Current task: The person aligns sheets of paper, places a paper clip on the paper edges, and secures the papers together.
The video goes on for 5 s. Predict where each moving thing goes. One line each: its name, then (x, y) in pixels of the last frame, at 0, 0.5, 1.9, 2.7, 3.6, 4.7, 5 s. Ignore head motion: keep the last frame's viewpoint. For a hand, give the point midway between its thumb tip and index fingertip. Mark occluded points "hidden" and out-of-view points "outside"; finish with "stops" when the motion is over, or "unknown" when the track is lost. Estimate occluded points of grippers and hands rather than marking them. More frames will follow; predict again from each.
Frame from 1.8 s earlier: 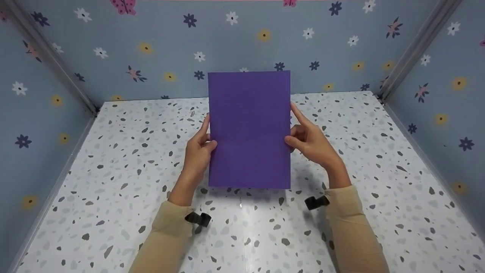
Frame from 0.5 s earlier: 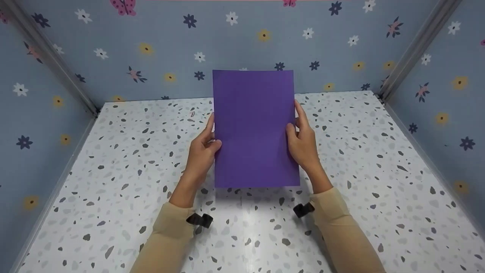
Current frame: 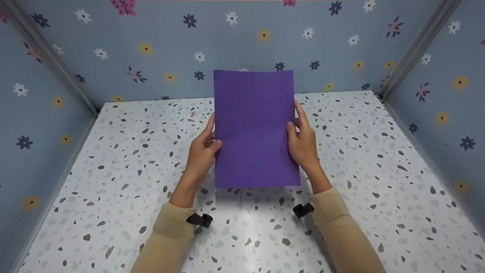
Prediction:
stack of purple paper sheets: (255, 130) (255, 130) (257, 128) (261, 127) (263, 125) stops
left hand: (212, 124) (212, 125) (213, 124) (214, 122) (193, 116) stops
right hand: (286, 108) (286, 108) (288, 106) (293, 106) (294, 102) (299, 101) (299, 101)

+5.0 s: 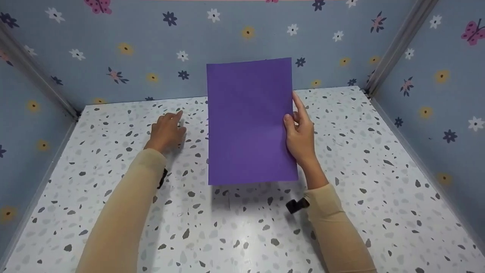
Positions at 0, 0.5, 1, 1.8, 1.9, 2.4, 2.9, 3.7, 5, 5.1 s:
red paper clip: hidden hidden hidden hidden hidden (179, 124) (180, 126) (184, 114) (187, 84) (187, 82)
left hand: (177, 116) (180, 118) (180, 118) (176, 126) (176, 124) (175, 123) (177, 124) (179, 110) (180, 77) (180, 75)

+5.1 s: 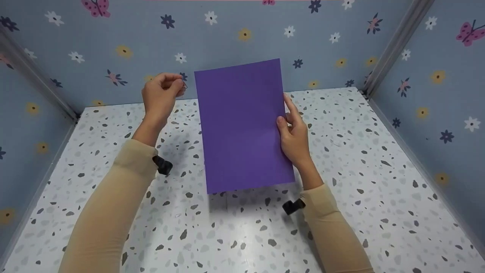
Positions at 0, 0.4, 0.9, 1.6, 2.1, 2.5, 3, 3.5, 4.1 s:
red paper clip: (184, 84) (184, 80) (184, 74) (184, 68) (187, 66) (190, 66) (192, 68) stops
left hand: (178, 77) (177, 73) (178, 66) (177, 61) (179, 58) (183, 57) (185, 59) stops

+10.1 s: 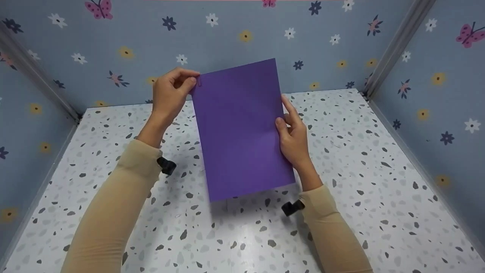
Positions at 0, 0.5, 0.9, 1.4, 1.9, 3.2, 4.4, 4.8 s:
stack of purple paper sheets: (242, 130) (242, 130) (242, 130) (242, 130) (242, 130) (242, 131) (238, 137) (238, 143)
red paper clip: (200, 81) (200, 82) (199, 81) (199, 81) (200, 78) (204, 82) (204, 89) (206, 98)
left hand: (192, 74) (191, 75) (190, 73) (184, 78) (188, 92) (196, 116) (195, 121) (197, 126)
right hand: (274, 103) (274, 103) (273, 103) (273, 104) (274, 104) (272, 108) (265, 113) (264, 118)

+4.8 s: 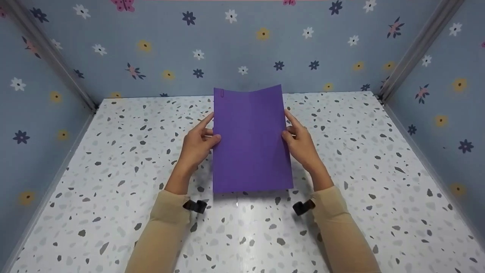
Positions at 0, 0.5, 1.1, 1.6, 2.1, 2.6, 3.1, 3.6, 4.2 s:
stack of purple paper sheets: (251, 140) (252, 145) (250, 152) (249, 154) (249, 157) stops
red paper clip: (222, 93) (224, 101) (225, 110) (223, 115) (223, 120) (223, 122) stops
left hand: (212, 121) (212, 126) (213, 132) (212, 135) (212, 139) (211, 142) stops
right hand: (279, 117) (276, 121) (274, 128) (272, 131) (271, 134) (271, 135) (271, 137) stops

